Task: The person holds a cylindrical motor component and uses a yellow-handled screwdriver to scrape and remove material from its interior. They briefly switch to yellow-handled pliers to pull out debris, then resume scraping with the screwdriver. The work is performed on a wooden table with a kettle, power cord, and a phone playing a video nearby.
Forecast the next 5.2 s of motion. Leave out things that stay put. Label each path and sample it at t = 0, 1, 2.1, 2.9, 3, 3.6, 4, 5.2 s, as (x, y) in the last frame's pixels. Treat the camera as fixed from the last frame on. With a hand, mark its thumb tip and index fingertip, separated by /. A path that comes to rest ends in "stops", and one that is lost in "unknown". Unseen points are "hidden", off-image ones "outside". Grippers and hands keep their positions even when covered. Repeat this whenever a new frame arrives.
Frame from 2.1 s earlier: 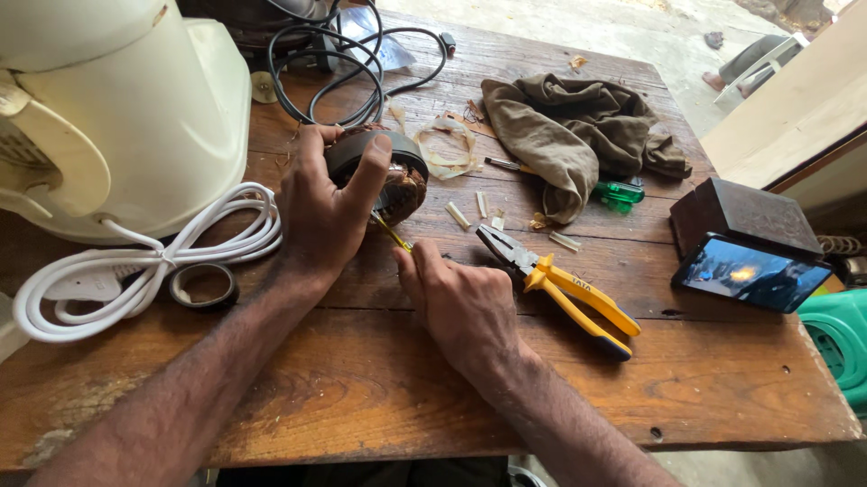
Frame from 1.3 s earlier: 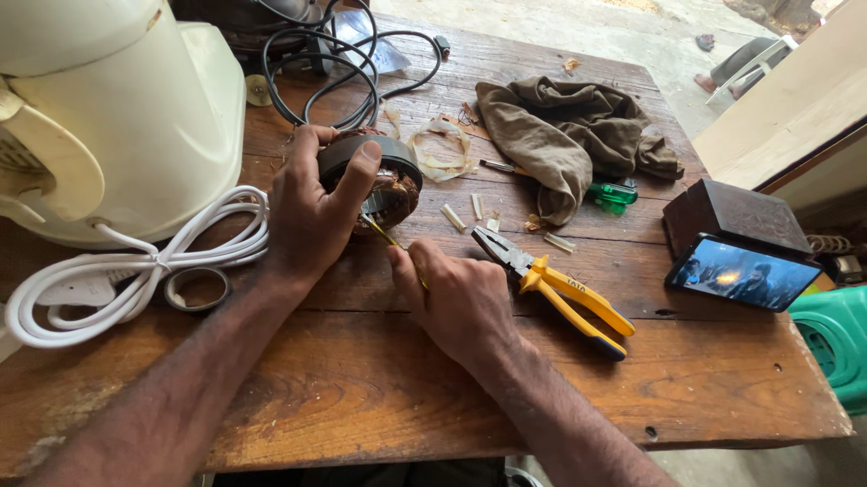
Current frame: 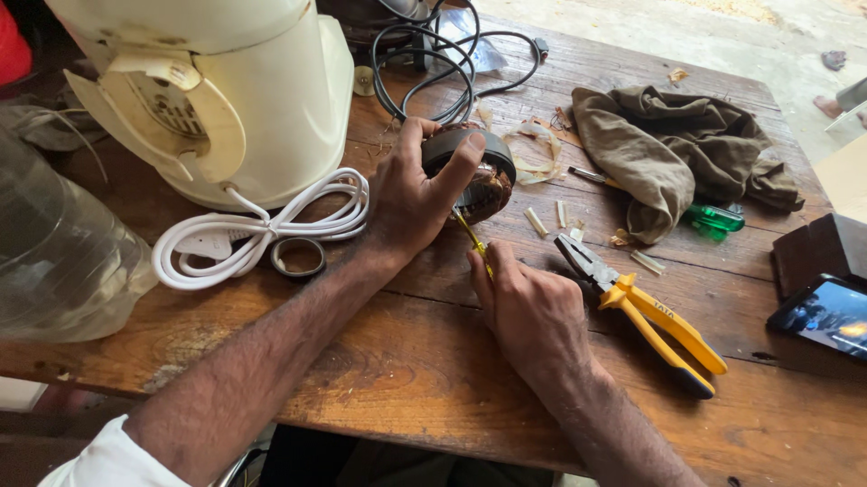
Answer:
yellow-handled screwdriver: (480, 249) (479, 243) (479, 236) (628, 184) (660, 131) (555, 163) (562, 160) (556, 164)
left hand: (476, 145)/(446, 141) (470, 147)/(448, 139) (465, 131)/(443, 137) (489, 216)/(468, 127) (486, 213)/(469, 127) (479, 205)/(462, 127) (478, 201)/(460, 124) (466, 205)/(460, 124)
right hand: (472, 261)/(495, 269) (475, 260)/(491, 248) (470, 248)/(485, 246) (653, 198)/(636, 222) (668, 166)/(652, 176) (546, 177)/(568, 144) (554, 171)/(576, 139) (545, 176)/(571, 141)

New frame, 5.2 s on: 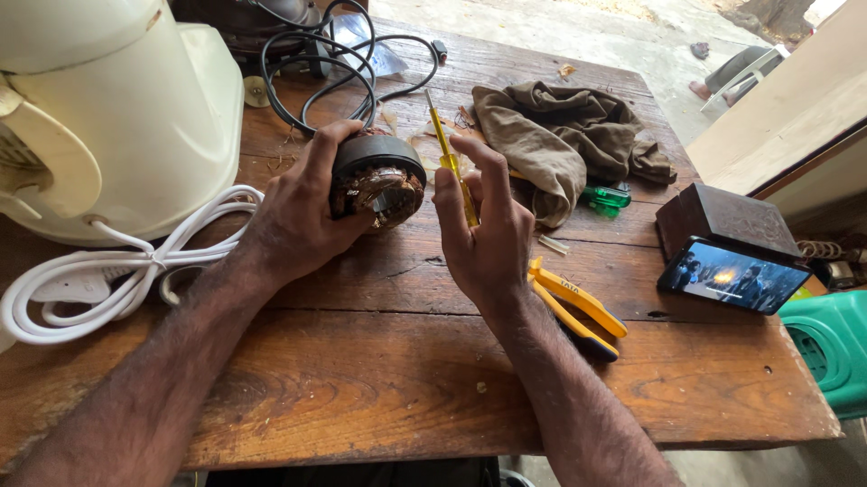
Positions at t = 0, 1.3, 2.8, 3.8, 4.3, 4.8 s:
left hand: (376, 210)/(355, 130) (371, 201)/(355, 121) (381, 196)/(346, 127) (376, 190)/(342, 133) (355, 187)/(336, 133) (360, 186)/(333, 132)

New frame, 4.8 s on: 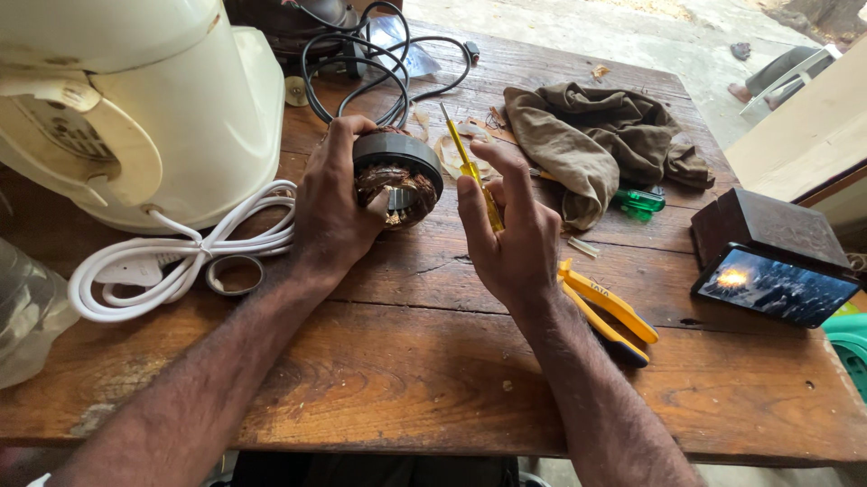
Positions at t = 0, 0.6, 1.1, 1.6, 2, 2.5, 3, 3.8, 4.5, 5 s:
yellow-handled screwdriver: (469, 168) (469, 170) (466, 171) (463, 171) (463, 172) (463, 171) (464, 171) (468, 170) (523, 154) (533, 172)
left hand: (393, 184)/(369, 131) (411, 177)/(372, 129) (396, 183)/(366, 129) (397, 180)/(366, 132) (392, 180)/(367, 128) (401, 181)/(373, 128) (427, 197)/(387, 113) (424, 198)/(389, 113) (429, 193)/(392, 125) (414, 243)/(404, 127)
right hand: (464, 182)/(481, 145) (463, 183)/(480, 145) (459, 184)/(476, 146) (460, 185)/(476, 149) (458, 185)/(475, 147) (459, 184)/(474, 148) (459, 183)/(478, 144) (463, 181)/(482, 142) (512, 160)/(531, 138) (527, 174)/(537, 173)

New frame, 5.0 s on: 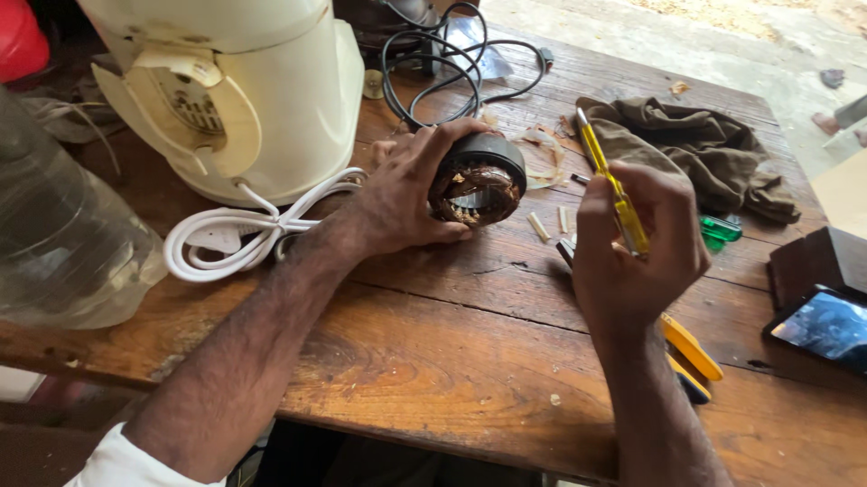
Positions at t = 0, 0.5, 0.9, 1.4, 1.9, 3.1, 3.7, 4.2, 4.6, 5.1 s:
yellow-handled screwdriver: (611, 187) (540, 258) (513, 252) (512, 252) (502, 252) (514, 242) (507, 246) (496, 238) (496, 228) (498, 229)
left hand: (470, 245)/(478, 129) (477, 241)/(484, 128) (487, 234)/(486, 126) (488, 231)/(486, 126) (488, 232)/(485, 126) (494, 222)/(480, 117) (495, 222)/(481, 119) (490, 229)/(485, 121) (486, 220)/(479, 117) (487, 200)/(476, 118)
right hand: (605, 188)/(616, 188) (532, 261)/(538, 243) (506, 260)/(510, 239) (506, 258)/(513, 241) (499, 268)/(506, 255) (510, 244)/(516, 230) (499, 259)/(494, 241) (503, 272)/(486, 245) (499, 259)/(484, 236) (503, 257)/(491, 235)

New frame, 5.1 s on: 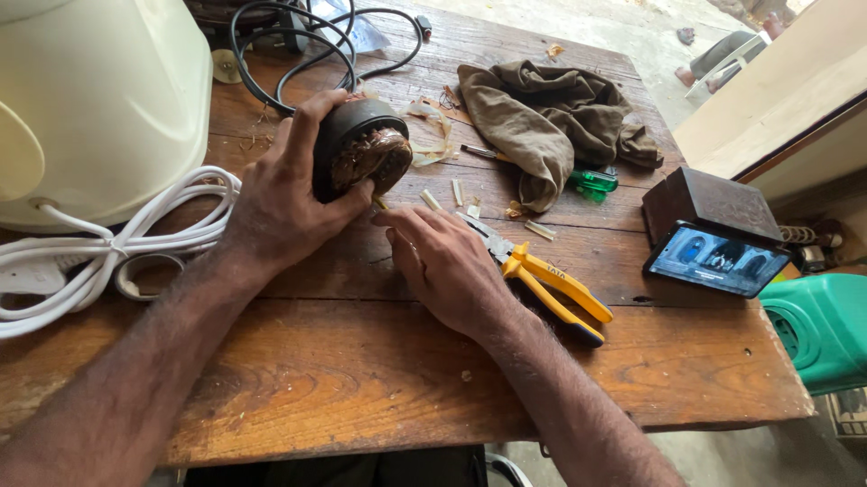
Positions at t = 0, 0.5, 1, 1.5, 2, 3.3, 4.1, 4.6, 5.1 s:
cylindrical motor stator with copper windings: (363, 149) (357, 150) (365, 169) (361, 162) (360, 164) (370, 177) stops
yellow-handled screwdriver: (386, 211) (392, 222) (395, 247) (381, 227) (398, 217) (397, 249) (435, 241) stops
left hand: (374, 181)/(341, 95) (361, 181)/(347, 88) (379, 214)/(358, 111) (385, 177)/(357, 108) (380, 172)/(354, 112) (390, 191)/(365, 117) (383, 220)/(368, 115) (393, 223)/(365, 111) (372, 216)/(354, 114)
right hand: (396, 239)/(380, 219) (388, 237)/(373, 219) (394, 267)/(383, 238) (386, 263)/(376, 243) (409, 238)/(388, 214) (401, 264)/(391, 242) (427, 246)/(423, 228) stops

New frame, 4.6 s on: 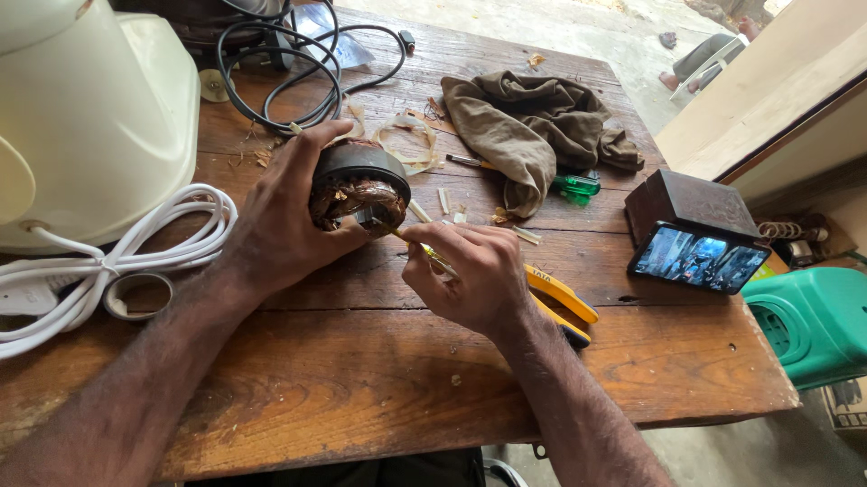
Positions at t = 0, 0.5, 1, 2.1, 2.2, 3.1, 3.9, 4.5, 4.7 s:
yellow-handled screwdriver: (421, 246) (418, 247) (421, 246) (420, 247) (420, 247) (422, 249) (420, 248) (472, 208) (477, 199)
left hand: (380, 232)/(348, 125) (360, 226)/(338, 128) (363, 233)/(341, 127) (381, 225)/(332, 118) (377, 231)/(331, 120) (368, 232)/(338, 125) (377, 230)/(348, 127) (363, 201)/(342, 139) (377, 228)/(364, 143)
right hand: (413, 253)/(405, 235) (412, 254)/(404, 236) (414, 251)/(406, 233) (415, 251)/(407, 235) (414, 251)/(408, 234) (415, 251)/(409, 235) (419, 249)/(412, 236) (477, 197)/(475, 186) (481, 196)/(482, 179)

